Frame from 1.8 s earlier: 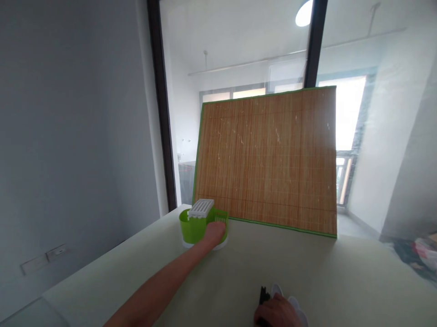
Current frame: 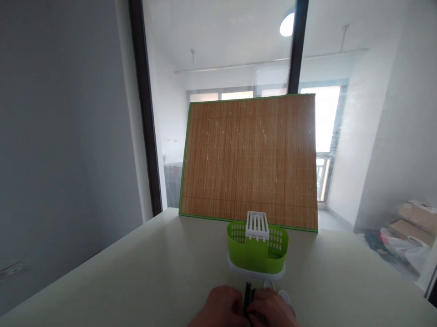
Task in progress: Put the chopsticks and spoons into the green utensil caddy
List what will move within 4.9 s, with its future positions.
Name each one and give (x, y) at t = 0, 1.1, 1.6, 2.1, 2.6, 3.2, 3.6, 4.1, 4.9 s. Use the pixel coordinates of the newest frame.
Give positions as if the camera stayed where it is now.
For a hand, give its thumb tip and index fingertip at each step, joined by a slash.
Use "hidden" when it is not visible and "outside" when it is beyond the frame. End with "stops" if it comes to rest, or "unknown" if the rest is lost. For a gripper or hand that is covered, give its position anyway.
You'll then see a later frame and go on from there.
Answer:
pair of black chopsticks: (247, 302) (216, 281) (226, 260) (245, 278) (245, 288) (234, 199) (244, 218) stops
left hand: (244, 326)/(238, 316) (203, 291)/(208, 291) (225, 264)/(226, 264) (245, 274)/(247, 271) (244, 287)/(248, 281) (234, 198)/(235, 195) (245, 214)/(245, 213) (247, 218)/(245, 214) (249, 325)/(243, 322)
right hand: (254, 318)/(247, 317) (255, 317)/(249, 317) (251, 312)/(243, 299) (244, 311)/(248, 319) (243, 319)/(246, 324) (250, 311)/(241, 297) (250, 309)/(242, 305) (250, 309)/(243, 309) (254, 302)/(247, 300)

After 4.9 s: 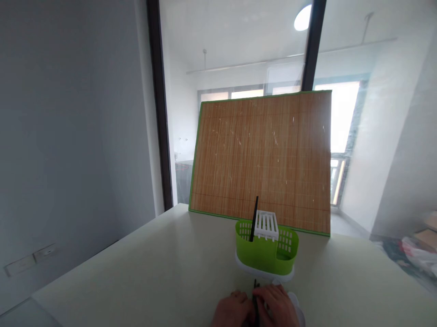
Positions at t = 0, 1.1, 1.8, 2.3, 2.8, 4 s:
pair of black chopsticks: hidden (241, 294) (201, 300) (218, 286) (243, 280) (236, 199)
left hand: (256, 323)/(250, 319) (237, 310)/(240, 301) (205, 290)/(212, 291) (210, 287)/(216, 290) (246, 280)/(247, 280) (238, 200)/(239, 199)
right hand: (262, 301)/(254, 298) (258, 317)/(250, 315) (258, 317)/(251, 316) (257, 316)/(251, 312) (248, 325)/(242, 312) (256, 311)/(247, 301)

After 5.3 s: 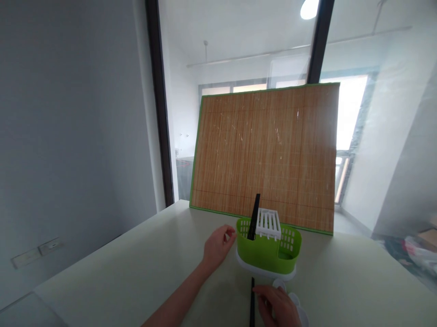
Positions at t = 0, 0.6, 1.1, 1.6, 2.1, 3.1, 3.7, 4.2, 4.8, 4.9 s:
pair of black chopsticks: (252, 303) (240, 294) (232, 283) (252, 280) (254, 293) (249, 216) stops
white plastic spoon: (279, 286) (279, 286) (279, 286) (279, 286) (279, 286) (279, 286) (279, 286) (279, 291) (265, 278) (264, 278)
left hand: (234, 235)/(234, 234) (234, 306)/(236, 297) (230, 286)/(232, 285) (254, 280)/(257, 278) (257, 300)/(259, 296) (252, 211)/(250, 211) (251, 252)/(254, 252) (276, 291)/(276, 292) (260, 260)/(262, 263) (259, 261)/(260, 261)
right hand: (263, 299)/(254, 293) (262, 301)/(254, 297) (254, 316)/(247, 306) (249, 318)/(247, 312) (250, 319)/(246, 315) (264, 298)/(257, 297) (258, 305)/(260, 313) (252, 320)/(261, 326) (267, 293)/(278, 307) (267, 290)/(273, 290)

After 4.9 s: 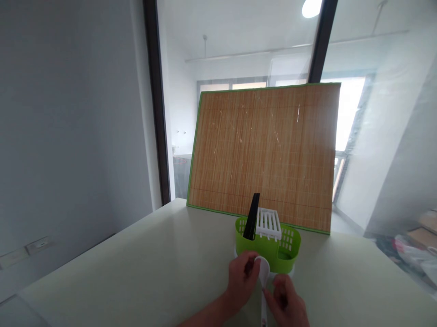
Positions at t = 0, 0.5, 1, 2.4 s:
white plastic spoon: (264, 278) (265, 282) (238, 206) (245, 224)
left hand: (258, 261)/(259, 262) (260, 267)/(262, 267) (229, 193)/(229, 191) (263, 265)/(265, 259)
right hand: (266, 290)/(272, 290) (259, 298)/(265, 307) (260, 298)/(259, 290) (282, 280)/(279, 277)

